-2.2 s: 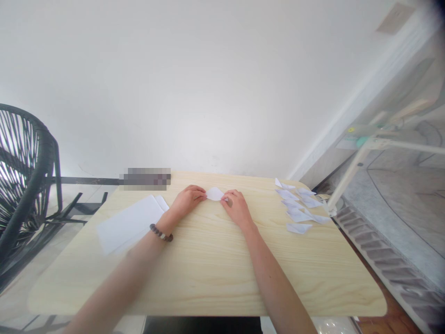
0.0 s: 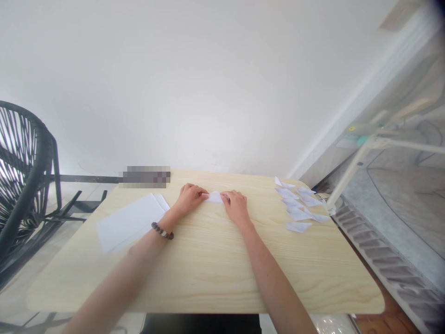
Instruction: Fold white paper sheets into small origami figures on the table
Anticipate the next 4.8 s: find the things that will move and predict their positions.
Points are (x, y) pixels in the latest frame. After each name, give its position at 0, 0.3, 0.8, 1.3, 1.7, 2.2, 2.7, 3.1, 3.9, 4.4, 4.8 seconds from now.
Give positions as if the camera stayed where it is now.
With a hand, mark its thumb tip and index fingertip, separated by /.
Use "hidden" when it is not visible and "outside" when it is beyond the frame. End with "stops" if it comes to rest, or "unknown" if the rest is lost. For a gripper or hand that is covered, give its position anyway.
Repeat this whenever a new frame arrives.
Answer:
left hand: (207, 196)/(208, 195) (207, 196)/(208, 195) (207, 196)/(209, 195) (207, 197)/(209, 193) (208, 198)/(216, 201) (205, 200)/(216, 204) (212, 201)/(216, 199) stops

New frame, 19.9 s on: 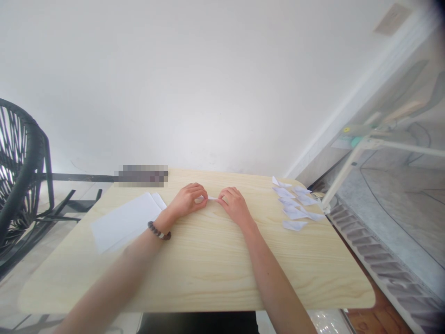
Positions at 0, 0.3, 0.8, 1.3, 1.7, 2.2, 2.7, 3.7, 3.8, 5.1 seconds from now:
left hand: (206, 200)/(209, 200) (206, 199)/(208, 199) (206, 200)/(209, 200) (204, 198)/(207, 198) (203, 195)/(206, 193) (207, 199)/(211, 189) (208, 197)/(212, 195) stops
right hand: (217, 200)/(220, 201) (218, 199)/(219, 200) (220, 200)/(220, 200) (227, 197)/(226, 198) (222, 201)/(221, 201) (219, 200)/(218, 196) (219, 198)/(218, 194) (220, 196)/(217, 194) (222, 194)/(220, 192) (219, 196)/(215, 196)

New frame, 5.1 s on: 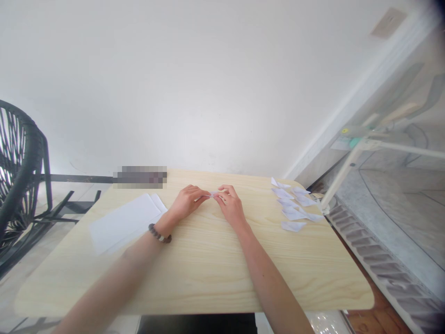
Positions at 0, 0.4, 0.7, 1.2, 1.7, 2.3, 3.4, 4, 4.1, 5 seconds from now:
folded white paper: (213, 194) (213, 195) (212, 196) (213, 195) (214, 192) (212, 193) (203, 207) (201, 210) stops
left hand: (208, 199)/(211, 196) (208, 199)/(211, 197) (209, 200)/(212, 199) (208, 198)/(211, 196) (205, 196)/(211, 193) (205, 194)/(209, 190) (208, 196)/(210, 199) (210, 198)/(212, 202) (210, 198)/(213, 202) (210, 200)/(211, 206)

